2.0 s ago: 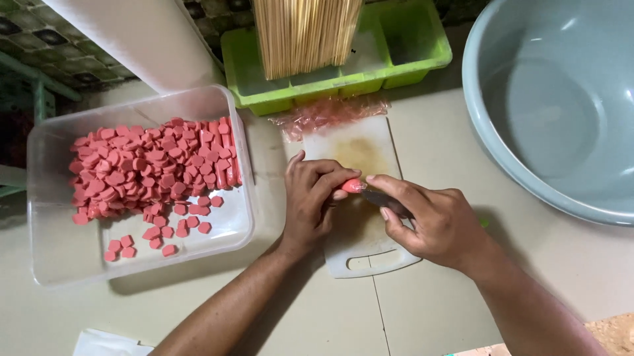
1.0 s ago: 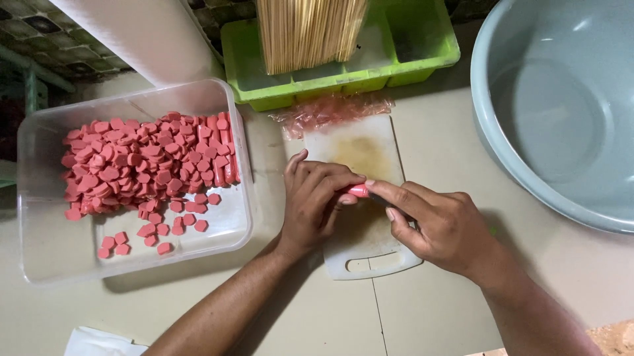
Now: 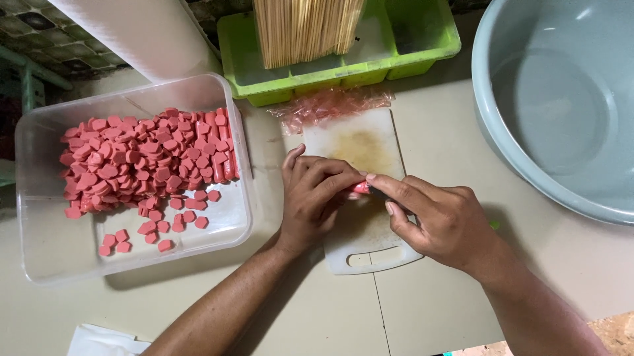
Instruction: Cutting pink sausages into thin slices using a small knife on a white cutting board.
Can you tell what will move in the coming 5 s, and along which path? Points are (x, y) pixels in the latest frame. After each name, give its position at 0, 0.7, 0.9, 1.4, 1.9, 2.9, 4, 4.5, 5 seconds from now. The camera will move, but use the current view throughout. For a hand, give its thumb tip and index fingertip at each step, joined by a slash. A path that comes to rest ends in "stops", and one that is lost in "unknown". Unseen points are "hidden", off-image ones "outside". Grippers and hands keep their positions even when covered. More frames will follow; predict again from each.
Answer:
pink sausage: (360, 188) (360, 185) (361, 187) (362, 187) (360, 183) (342, 183) (356, 187) stops
small green-handled knife: (398, 206) (400, 203) (401, 204) (401, 204) (397, 200) (411, 205) (398, 204) stops
left hand: (360, 195)/(366, 177) (361, 192)/(364, 174) (363, 194)/(365, 176) (364, 193)/(366, 175) (361, 188)/(362, 171) (343, 192)/(353, 149) (356, 188)/(361, 175) stops
right hand: (391, 199)/(368, 174) (393, 201)/(368, 174) (393, 200)/(368, 173) (391, 198)/(366, 172) (384, 196)/(373, 167) (391, 199)/(388, 170) (386, 200)/(374, 173) (391, 197)/(378, 170) (388, 199)/(368, 171)

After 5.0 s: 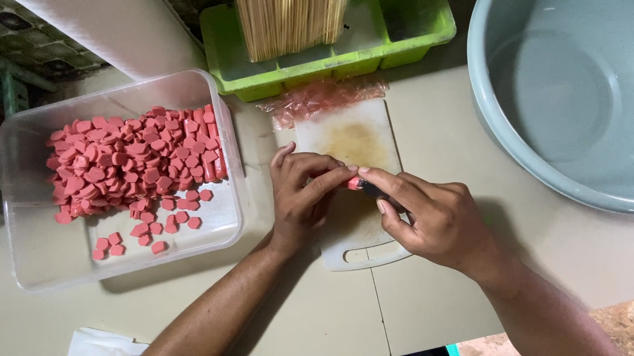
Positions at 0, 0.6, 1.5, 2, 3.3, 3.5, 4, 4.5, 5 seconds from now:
pink sausage: (353, 183) (356, 183) (305, 183) (340, 174) (356, 185) (351, 187) (350, 200) (362, 201) (364, 211)
small green-handled knife: (392, 202) (395, 203) (423, 187) (387, 179) (403, 178) stops
left hand: (350, 182)/(356, 169) (353, 182)/(357, 172) (374, 205)/(380, 204) (346, 186)/(342, 161) (359, 201)/(362, 168) (364, 204)/(361, 167) (357, 196)/(363, 173) (345, 182)/(355, 170) (344, 185)/(354, 177)
right hand: (381, 195)/(359, 167) (387, 194)/(360, 167) (399, 179)/(411, 144) (378, 178)/(367, 157) (373, 186)/(367, 166) (364, 193)/(363, 178) (366, 182)/(362, 184) (358, 183)/(356, 185) (353, 194)/(351, 180)

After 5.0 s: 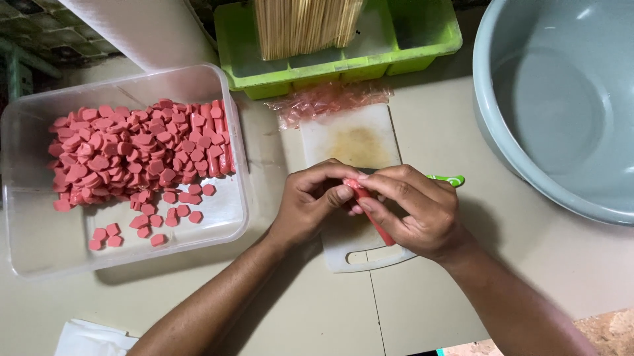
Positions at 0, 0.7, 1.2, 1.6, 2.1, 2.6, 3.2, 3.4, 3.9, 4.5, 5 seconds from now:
pink sausage: (371, 213) (375, 220) (368, 208) (365, 202) (362, 194) (356, 192) (355, 188) (354, 186) (352, 178) (345, 183) (341, 178)
left hand: (351, 186)/(361, 179) (352, 187)/(364, 179) (340, 174)/(353, 166) (335, 165)/(349, 158) (328, 160)/(341, 152) (324, 158)/(337, 149) (323, 156)/(335, 148) (323, 155)/(335, 148) (321, 157)/(332, 148) (310, 154)/(323, 141) (303, 151)/(316, 138)
right hand: (361, 195)/(360, 181) (373, 195)/(368, 194) (380, 196)/(375, 197) (382, 200)/(378, 200) (389, 207)/(382, 207) (404, 211)/(400, 211) (428, 214)/(424, 212) (425, 219)/(425, 210) (458, 210)/(458, 198) (372, 113)/(368, 112) (306, 105)/(304, 103)

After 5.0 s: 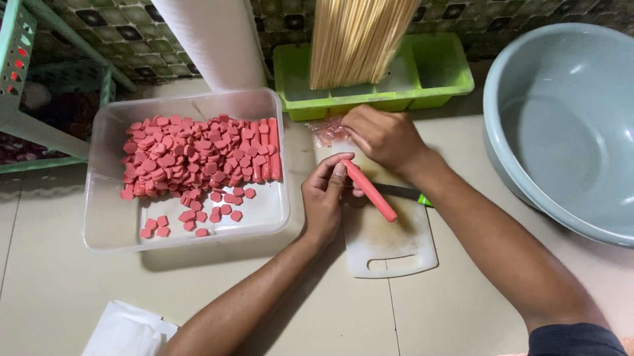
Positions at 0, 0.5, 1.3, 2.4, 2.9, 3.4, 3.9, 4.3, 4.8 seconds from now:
pink sausage: (371, 191) (360, 172) (353, 176) (362, 176) (367, 176) (367, 173) (367, 171) (369, 175) (365, 172)
left hand: (339, 165)/(350, 155) (328, 151)/(328, 139) (341, 149)/(346, 140) (348, 154)/(350, 147) (349, 154)/(351, 148) (355, 159)/(349, 135) (353, 154)/(353, 134) (350, 155)/(353, 140) (339, 152)/(345, 138)
right hand: (345, 127)/(343, 125) (347, 131)/(339, 127) (349, 143)/(346, 142) (355, 148)/(355, 146) (358, 147)/(356, 149) (358, 142)/(355, 143) stops

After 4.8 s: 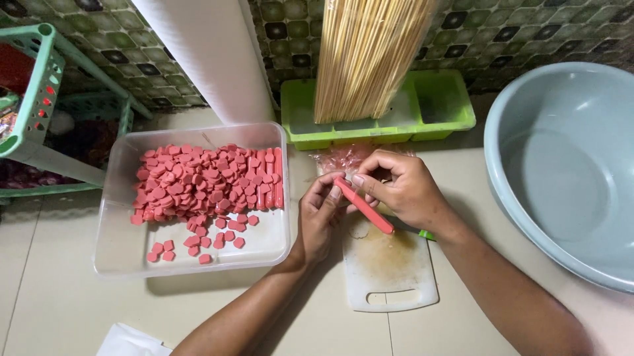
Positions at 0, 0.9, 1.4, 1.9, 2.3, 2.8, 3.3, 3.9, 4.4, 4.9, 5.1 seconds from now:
pink sausage: (364, 206) (362, 198) (360, 195) (365, 193) (364, 197) (357, 202) (360, 204) (363, 215) (361, 216) (360, 220) (360, 223)
left hand: (338, 186)/(345, 170) (331, 185)/(336, 171) (331, 185)/(336, 171) (336, 189)/(337, 174) (335, 187)/(338, 172) (339, 188)/(338, 172) (347, 192)/(338, 176) (341, 189)/(341, 176) (345, 189)/(347, 184) (348, 191)/(350, 187) (350, 192)/(352, 188)
right hand: (357, 178)/(354, 179) (386, 177)/(385, 179) (410, 185)/(406, 192) (479, 188)/(475, 195) (399, 143)/(397, 149) (339, 160)/(336, 157) (347, 167)/(341, 162) (354, 188)/(343, 175) (354, 192)/(346, 183) (359, 184)/(355, 180) (359, 184)/(355, 180)

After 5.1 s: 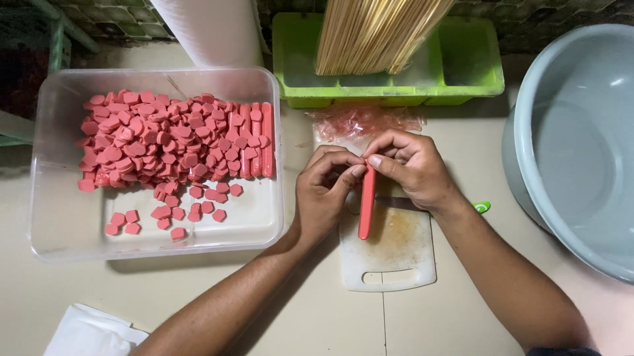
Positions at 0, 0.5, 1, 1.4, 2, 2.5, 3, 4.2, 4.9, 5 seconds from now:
pink sausage: (368, 200) (373, 196) (388, 191) (404, 185) (411, 187) (405, 197) (398, 194) (404, 172) (389, 142) (388, 143)
left hand: (359, 163)/(360, 159) (362, 167)/(363, 164) (382, 195)/(383, 192) (395, 220)/(395, 218) (386, 276)/(387, 274) (372, 300)/(371, 299) (355, 326)/(357, 324) (342, 218)/(341, 212) (355, 114)/(365, 100) (350, 114)/(360, 102)
right hand: (369, 155)/(363, 149) (371, 151)/(370, 145) (391, 139)/(388, 134) (416, 129)/(411, 124) (427, 132)/(421, 130) (415, 145)/(409, 141) (408, 144)/(403, 140) (423, 120)/(418, 114) (420, 102)/(418, 97) (420, 102)/(418, 98)

